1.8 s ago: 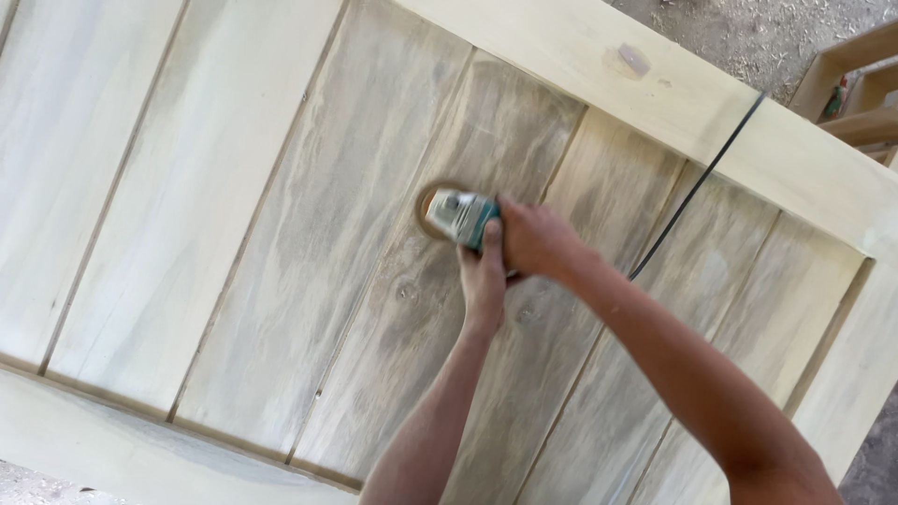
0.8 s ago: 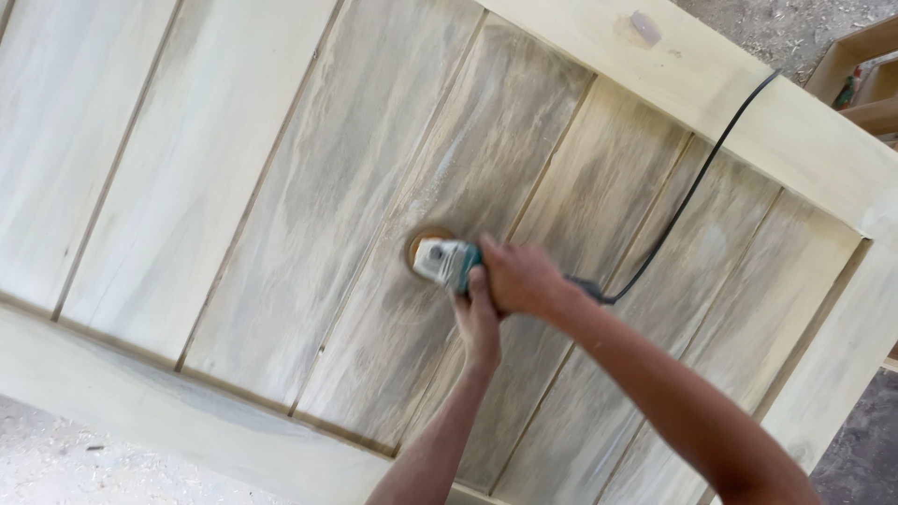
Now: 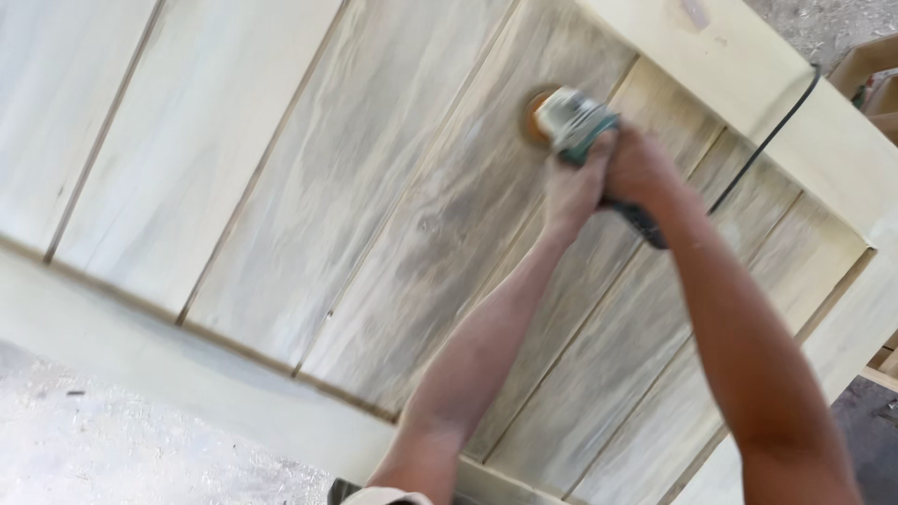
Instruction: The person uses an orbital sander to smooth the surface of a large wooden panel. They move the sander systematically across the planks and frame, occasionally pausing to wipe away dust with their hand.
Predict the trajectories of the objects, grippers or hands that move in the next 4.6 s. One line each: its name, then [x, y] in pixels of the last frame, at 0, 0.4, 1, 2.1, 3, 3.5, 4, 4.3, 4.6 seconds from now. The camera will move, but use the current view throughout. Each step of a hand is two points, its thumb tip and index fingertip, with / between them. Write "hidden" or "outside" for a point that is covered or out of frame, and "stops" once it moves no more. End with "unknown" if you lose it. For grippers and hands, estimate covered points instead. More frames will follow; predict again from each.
teal corded sander: [589, 144] [452, 328] [590, 129] [484, 301] [566, 107] [447, 281] [587, 61] [593, 132] [434, 321]
left hand: [612, 130]/[599, 135] [452, 334]/[452, 316] [606, 124]/[572, 134] [486, 312]/[487, 294] [574, 105]/[546, 122] [447, 289]/[454, 276] [599, 47]/[571, 75] [614, 119]/[607, 141] [438, 328]/[442, 314]
right hand: [581, 184]/[596, 145] [462, 338]/[468, 315] [584, 177]/[593, 124] [487, 322]/[500, 293] [550, 131]/[572, 106] [459, 302]/[464, 268] [583, 86]/[594, 63] [579, 154]/[589, 132] [441, 340]/[450, 307]

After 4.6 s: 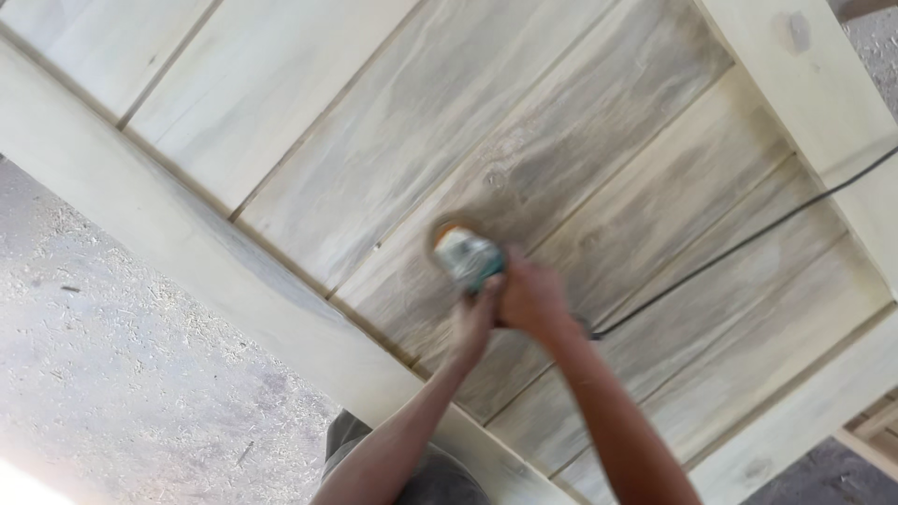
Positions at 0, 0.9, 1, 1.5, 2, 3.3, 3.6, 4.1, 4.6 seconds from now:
teal corded sander: [487, 274] [630, 160] [668, 200] outside outside outside outside outside outside
left hand: [494, 278]/[490, 272] [652, 164]/[619, 171] [685, 219]/[644, 201] outside outside [779, 429]/[729, 423] [779, 381]/[730, 387] outside/[849, 271] outside
right hand: [491, 292]/[506, 263] [618, 178]/[646, 160] [643, 203]/[675, 190] outside outside outside outside outside outside

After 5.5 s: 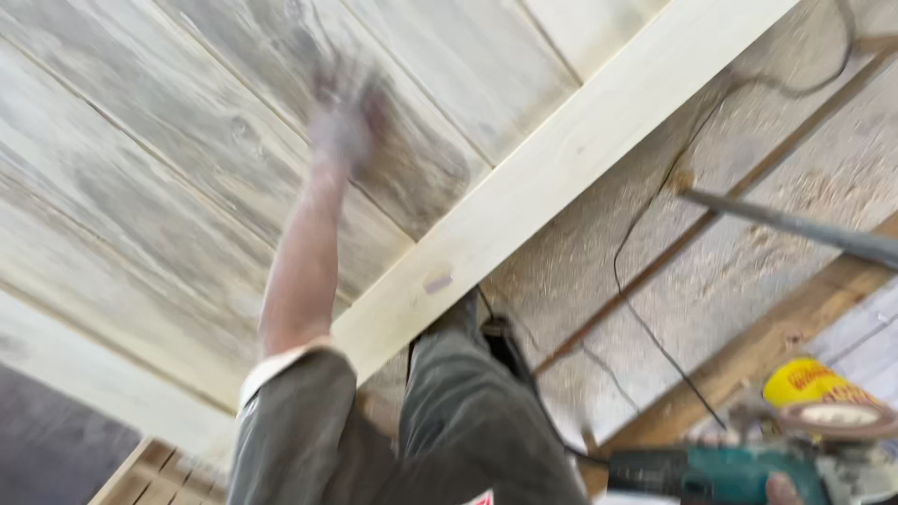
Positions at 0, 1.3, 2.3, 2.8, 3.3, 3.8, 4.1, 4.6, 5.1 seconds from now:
teal corded sander: [744, 473] outside outside outside [566, 47] [523, 117] [539, 100] [603, 40] [523, 115]
left hand: [367, 111]/[388, 82] [831, 21]/[804, 17] outside outside [568, 54]/[567, 39] [520, 112]/[520, 114] [542, 93]/[539, 99] [611, 29]/[603, 43] [529, 107]/[530, 105]
right hand: [772, 463]/[737, 432] outside outside outside [579, 67]/[566, 29] [536, 134]/[519, 101] [552, 105]/[537, 81] [615, 58]/[599, 22] [543, 125]/[525, 94]

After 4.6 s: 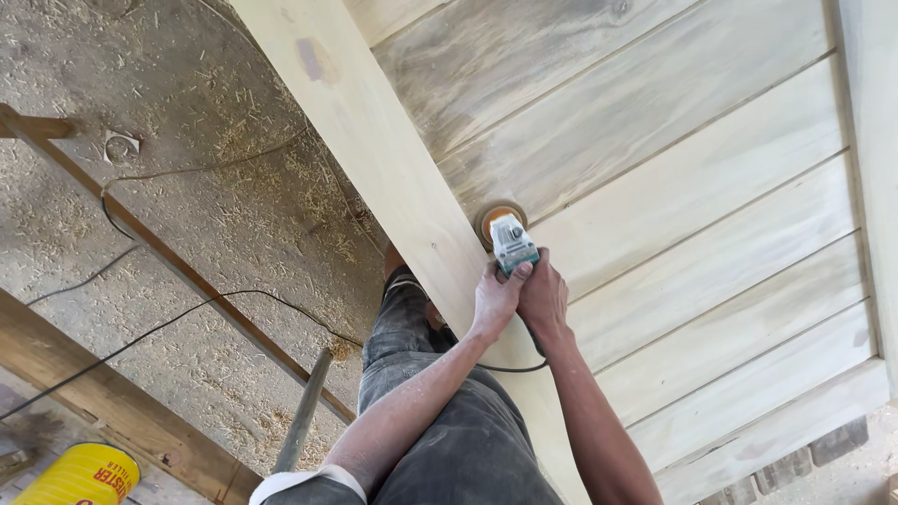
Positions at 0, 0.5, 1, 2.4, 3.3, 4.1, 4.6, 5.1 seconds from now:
teal corded sander: [518, 261] [479, 189] [522, 275] outside [836, 89] [589, 227] [586, 225] [694, 159]
left hand: [529, 265]/[509, 264] [489, 192]/[478, 200] [533, 278]/[513, 276] outside [879, 81]/[805, 92] [603, 231]/[577, 222] [599, 226]/[574, 216] [716, 158]/[679, 164]
right hand: [505, 269]/[532, 259] [469, 204]/[498, 192] [510, 283]/[536, 275] outside/[813, 3] [845, 86]/[844, 98] [596, 235]/[608, 229] [590, 233]/[605, 221] [683, 165]/[703, 159]

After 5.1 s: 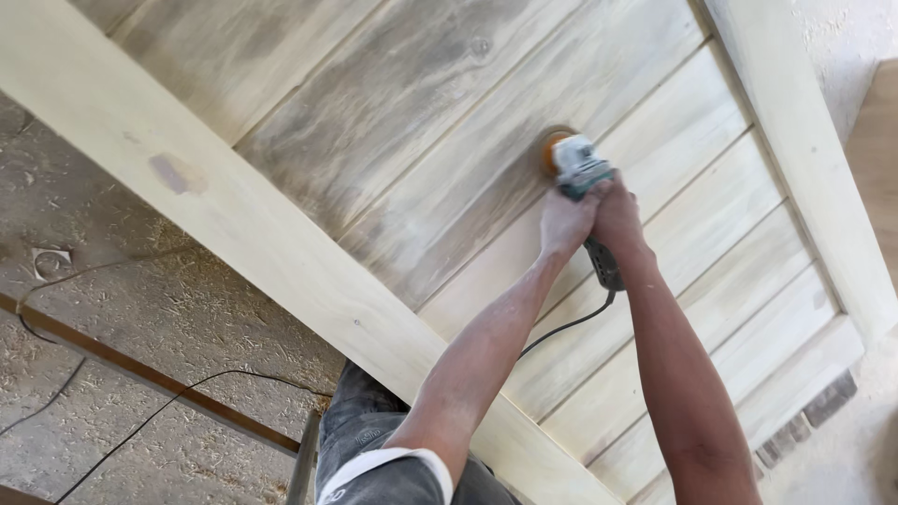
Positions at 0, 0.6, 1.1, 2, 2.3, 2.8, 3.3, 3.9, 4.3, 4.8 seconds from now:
teal corded sander: [586, 185] [441, 304] [505, 259] [496, 280] [441, 306] [525, 208] [427, 289] [532, 191] [581, 148] [423, 275]
left hand: [603, 186]/[577, 190] [450, 305]/[441, 299] [511, 264]/[490, 260] [503, 288]/[483, 285] [448, 303]/[440, 297] [536, 207]/[512, 215] [436, 291]/[427, 283] [546, 192]/[524, 199] [597, 150]/[554, 164] [432, 279]/[422, 272]
right hand: [578, 194]/[597, 182] [444, 312]/[463, 297] [487, 275]/[515, 259] [481, 295]/[507, 281] [441, 312]/[462, 294] [513, 223]/[539, 201] [431, 300]/[449, 281] [526, 204]/[549, 183] [559, 159]/[590, 150] [427, 286]/[445, 270]

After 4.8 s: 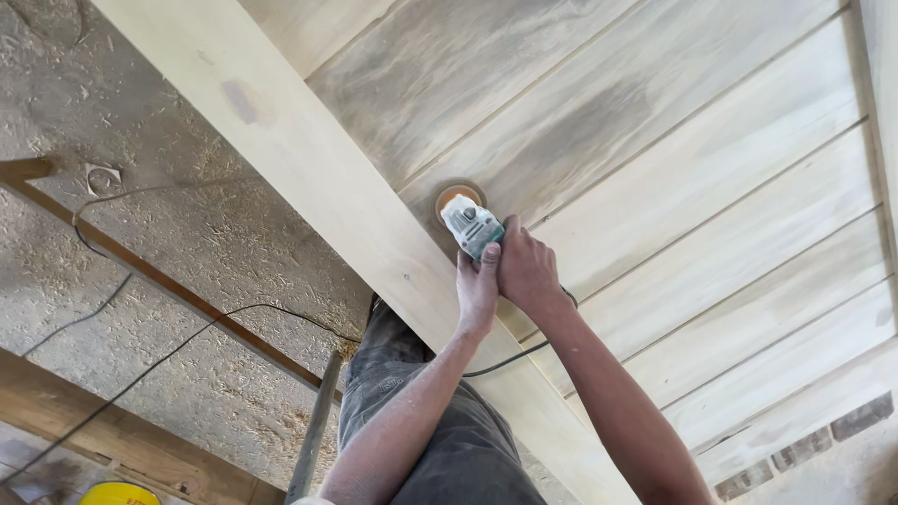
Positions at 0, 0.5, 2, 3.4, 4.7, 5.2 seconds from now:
teal corded sander: [484, 241] [564, 168] [592, 128] [545, 184] [637, 96] outside
left hand: [495, 247]/[480, 237] [577, 170]/[551, 168] [610, 127]/[577, 141] [558, 186]/[539, 183] [659, 97]/[620, 103] outside
right hand: [488, 253]/[509, 239] [565, 184]/[587, 160] [586, 149]/[616, 123] [545, 199]/[571, 176] [650, 110]/[665, 103] outside

